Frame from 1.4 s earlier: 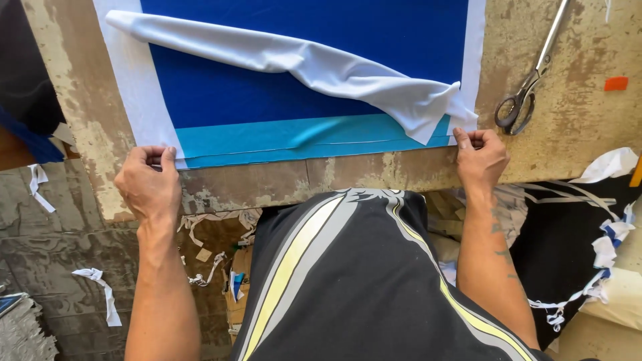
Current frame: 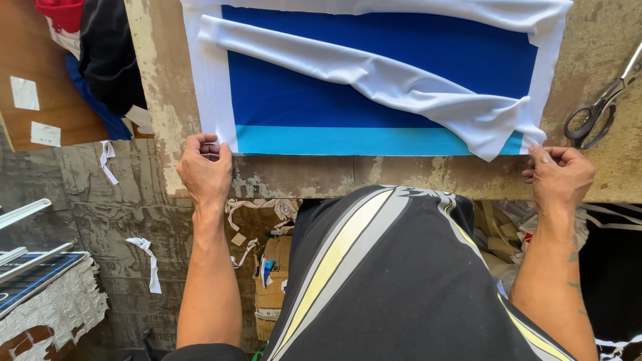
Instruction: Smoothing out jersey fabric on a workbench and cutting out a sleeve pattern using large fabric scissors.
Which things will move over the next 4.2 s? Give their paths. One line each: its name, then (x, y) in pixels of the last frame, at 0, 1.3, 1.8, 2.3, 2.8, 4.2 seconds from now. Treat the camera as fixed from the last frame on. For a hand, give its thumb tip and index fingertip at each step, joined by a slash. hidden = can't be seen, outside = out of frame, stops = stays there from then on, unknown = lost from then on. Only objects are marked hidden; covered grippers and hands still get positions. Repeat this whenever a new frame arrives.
blue jersey fabric with white border: (371, 80) (374, 64) (386, 64) (373, 66) (370, 61) (380, 60)
left hand: (223, 145)/(215, 138) (235, 84)/(232, 71) (266, 13)/outside (264, 83)/(254, 51) (249, 53)/(253, 52) outside
right hand: (531, 142)/(537, 152) (456, 139)/(475, 120) (497, 84)/(494, 88) (488, 76)/(507, 50) (511, 29)/(532, 5) outside

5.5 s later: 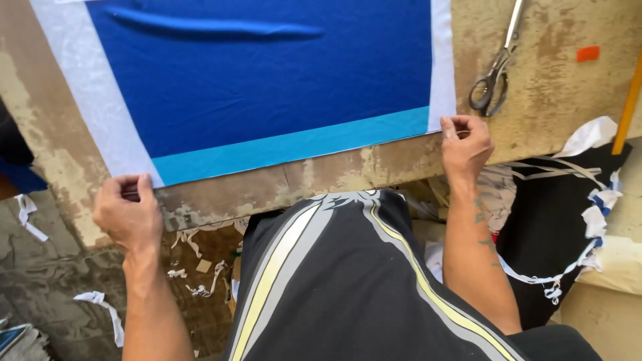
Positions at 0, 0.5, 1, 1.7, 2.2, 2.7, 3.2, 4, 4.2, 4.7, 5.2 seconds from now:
blue jersey fabric with white border: (276, 65) (272, 73) (275, 80) (280, 66) (268, 54) (269, 60) (280, 68) stops
blue sleeve pattern piece: hidden hidden hidden hidden hidden outside outside (323, 109) (319, 132) (332, 127) outside
left hand: (143, 177)/(135, 180) (144, 176)/(137, 181) (145, 167)/(135, 165) (141, 42)/outside (224, 40)/outside (249, 51)/outside (327, 16)/outside (319, 153)/(313, 156) (348, 168)/(331, 178) (229, 123)/(235, 123) outside
right hand: (446, 117)/(453, 122) (440, 120)/(445, 127) (439, 111)/(447, 113) (398, 5)/outside (339, 20)/outside outside outside (315, 160)/(323, 167) (353, 191)/(343, 90) (443, 100)/(426, 71) outside

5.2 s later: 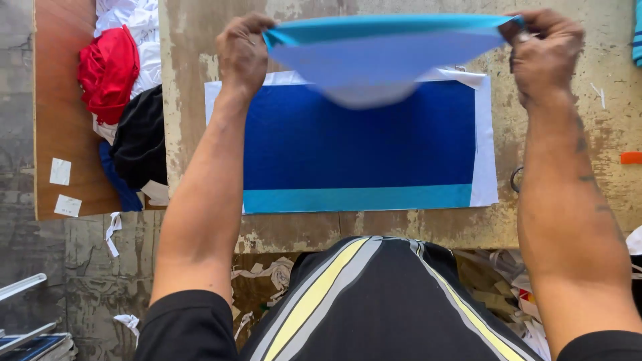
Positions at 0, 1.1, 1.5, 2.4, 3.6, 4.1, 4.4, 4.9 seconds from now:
blue sleeve pattern piece: (381, 55) (352, 137) (353, 151) (357, 153) (356, 152) (355, 153) (354, 155) (359, 157)
left hand: (255, 31)/(276, 24) (277, 184)/(262, 163) (276, 199)/(262, 179) (251, 211)/(248, 207) (280, 206)/(269, 212) (278, 209)/(269, 215) (272, 193)/(262, 187) (232, 168)/(256, 149)
right hand: (505, 28)/(508, 18) (435, 179)/(446, 172) (430, 191)/(444, 189) (431, 192)/(445, 190) (430, 193)/(445, 189) (431, 192)/(446, 187) (446, 186)/(462, 188) (434, 171)/(461, 166)

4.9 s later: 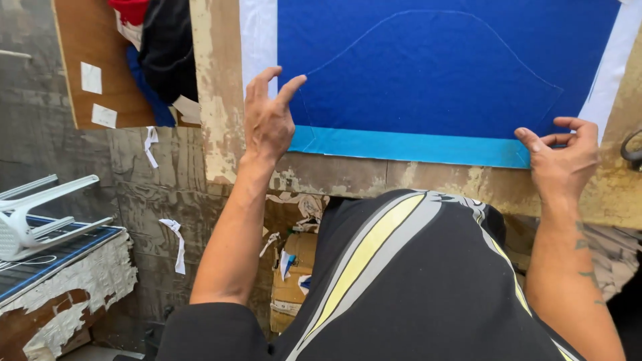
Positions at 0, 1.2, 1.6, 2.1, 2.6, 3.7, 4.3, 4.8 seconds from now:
blue jersey fabric with white border: (426, 65) (426, 65) (426, 65) (426, 65) (426, 65) (426, 65) (426, 65) (449, 75)
blue sleeve pattern piece: (426, 95) (426, 95) (426, 95) (426, 95) (426, 95) (426, 95) (432, 95) (443, 91)
large fabric scissors: (633, 148) (633, 148) outside outside (615, 230) (616, 236) (604, 272) (476, 230)
left hand: (271, 98)/(301, 77) (431, 95)/(461, 86) (498, 79)/(522, 57) (516, 189)/(522, 170) (518, 180)/(515, 158) (522, 180)/(518, 163) (518, 162)/(502, 160) (501, 156)/(496, 159)
right hand: (518, 127)/(558, 124) outside outside outside (597, 273)/(582, 227) (593, 271)/(586, 225) (591, 323)/(570, 279) (446, 263)/(463, 238)

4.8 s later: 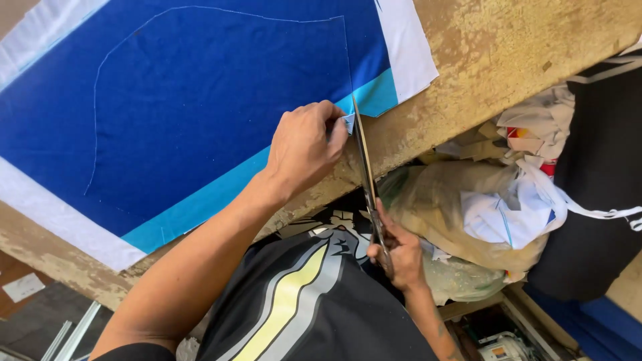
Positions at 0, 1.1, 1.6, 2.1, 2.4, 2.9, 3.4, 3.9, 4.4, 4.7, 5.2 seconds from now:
blue jersey fabric with white border: (201, 100) (202, 105) (200, 113) (233, 124) stops
blue sleeve pattern piece: (221, 110) (214, 111) (208, 117) (213, 144) stops
large fabric scissors: (373, 206) (361, 160) (361, 134) (457, 108) outside outside (419, 35) (370, 42) (343, 4) outside outside
left hand: (341, 124)/(342, 126) (335, 120)/(340, 121) (332, 118)/(338, 125) (373, 123)/(375, 101) (405, 100)/(411, 64) (337, 89)/(313, 76) (335, 89)/(310, 78) (330, 93)/(311, 82) (336, 94)/(309, 83) (327, 89)/(272, 76) (304, 111)/(275, 76)
right hand: (367, 252)/(379, 204) (338, 205)/(367, 159) (335, 176)/(369, 139) (484, 162)/(470, 109) (561, 20)/outside (532, 16)/outside (463, 78)/(424, 22) (413, 79)/(381, 32) (394, 40)/(361, 3) (353, 6)/outside outside

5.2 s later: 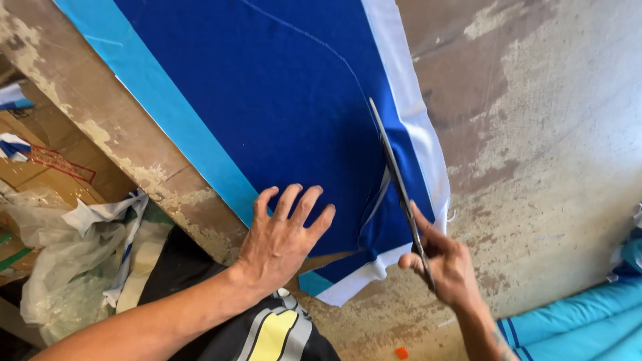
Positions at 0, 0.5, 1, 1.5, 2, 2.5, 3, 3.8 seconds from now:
blue jersey fabric with white border: (256, 105) (256, 105) (256, 105) (256, 105) (262, 82) (249, 72) stops
large fabric scissors: (409, 216) (421, 187) (443, 155) (462, 122) (463, 172) (445, 126) (422, 106) (353, 87)
left hand: (297, 223)/(329, 209) (295, 227)/(330, 208) (307, 221)/(330, 208) (316, 216)/(311, 180) (279, 45)/outside (218, 43)/(209, 21) (237, 126)/(219, 79) (229, 123)/(206, 59)
right hand: (401, 259)/(415, 205) (421, 233)/(424, 180) (446, 203)/(446, 147) (471, 173)/(460, 108) (473, 216)/(465, 161) (464, 177)/(449, 113) (442, 179)/(431, 89) (364, 159)/(361, 75)

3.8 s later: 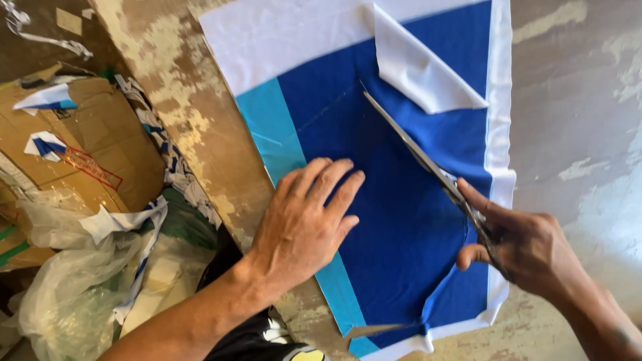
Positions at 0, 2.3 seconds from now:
blue jersey fabric with white border: (381, 170) (386, 214)
large fabric scissors: (456, 196) (156, 305)
left hand: (356, 219)/(363, 173) (249, 62)/(278, 56)
right hand: (460, 263)/(465, 187) (117, 343)/(170, 309)

